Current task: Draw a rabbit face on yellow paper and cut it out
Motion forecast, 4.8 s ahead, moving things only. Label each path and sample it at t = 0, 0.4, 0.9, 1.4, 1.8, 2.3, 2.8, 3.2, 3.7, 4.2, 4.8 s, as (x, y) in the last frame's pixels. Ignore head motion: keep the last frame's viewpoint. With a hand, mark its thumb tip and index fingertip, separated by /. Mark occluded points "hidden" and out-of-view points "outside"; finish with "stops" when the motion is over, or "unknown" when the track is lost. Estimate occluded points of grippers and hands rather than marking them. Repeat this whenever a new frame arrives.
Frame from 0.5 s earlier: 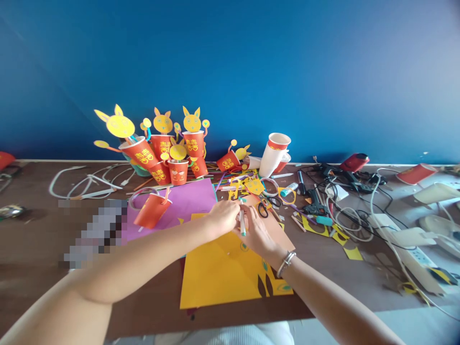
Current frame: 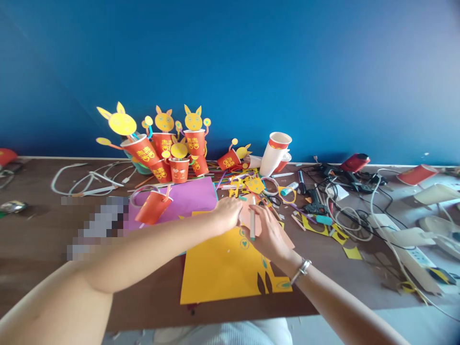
white marker with teal end: (252, 220) (231, 264) (216, 245) (216, 242) (215, 241) (215, 244) (217, 245) (221, 249) (234, 250) (247, 248) (256, 244)
right hand: (247, 225)/(248, 209) (229, 256)/(225, 253) (220, 240)/(218, 232) (220, 236)/(219, 229) (219, 236)/(218, 229) (220, 237)/(218, 229) (222, 238)/(219, 232) (228, 243)/(221, 236) (233, 246)/(229, 245) (241, 245)/(234, 243) (249, 242)/(240, 240)

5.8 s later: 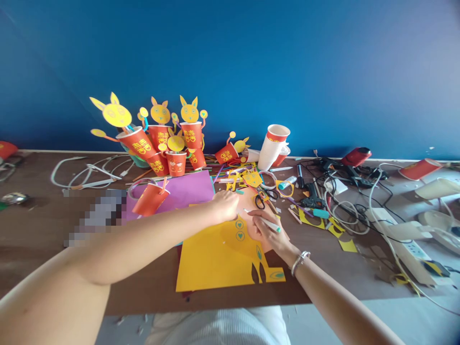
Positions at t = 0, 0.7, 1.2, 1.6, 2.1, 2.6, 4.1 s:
white marker with teal end: (264, 222) (256, 204) (258, 195) (254, 192) (249, 202) stops
left hand: (236, 215)/(234, 205) (224, 236)/(227, 230) (240, 250)/(239, 231) (239, 252)/(240, 232) stops
right hand: (254, 217)/(247, 217) (249, 198)/(244, 201) (252, 188)/(248, 192) (245, 187)/(243, 193) (237, 199)/(243, 204) stops

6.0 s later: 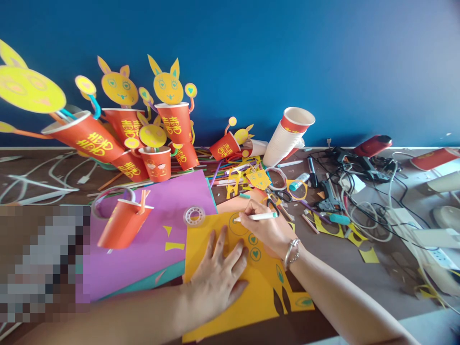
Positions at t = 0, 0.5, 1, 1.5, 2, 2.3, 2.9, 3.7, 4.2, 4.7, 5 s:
white marker with teal end: (257, 217) (268, 208) (267, 217) (265, 217) (265, 218) (267, 218) (269, 219) (266, 219) (272, 213) stops
right hand: (241, 213)/(250, 219) (249, 207)/(258, 213) (250, 211)/(258, 220) (249, 213)/(258, 220) (249, 212)/(258, 220) (252, 212)/(260, 219) (254, 214)/(262, 219) (251, 213)/(260, 221) (254, 206)/(261, 216) (250, 208)/(257, 215) (255, 204)/(258, 213)

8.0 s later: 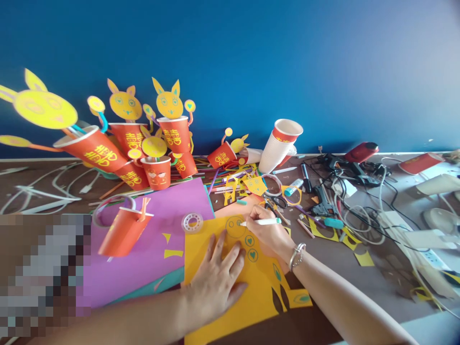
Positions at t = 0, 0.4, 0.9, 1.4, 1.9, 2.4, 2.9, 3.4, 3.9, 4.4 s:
white marker with teal end: (262, 222) (261, 221) (260, 221) (268, 217) (254, 222) stops
right hand: (249, 219)/(255, 224) (248, 217)/(255, 223) (247, 216)/(254, 223) (252, 211)/(257, 220) (240, 218)/(247, 225) stops

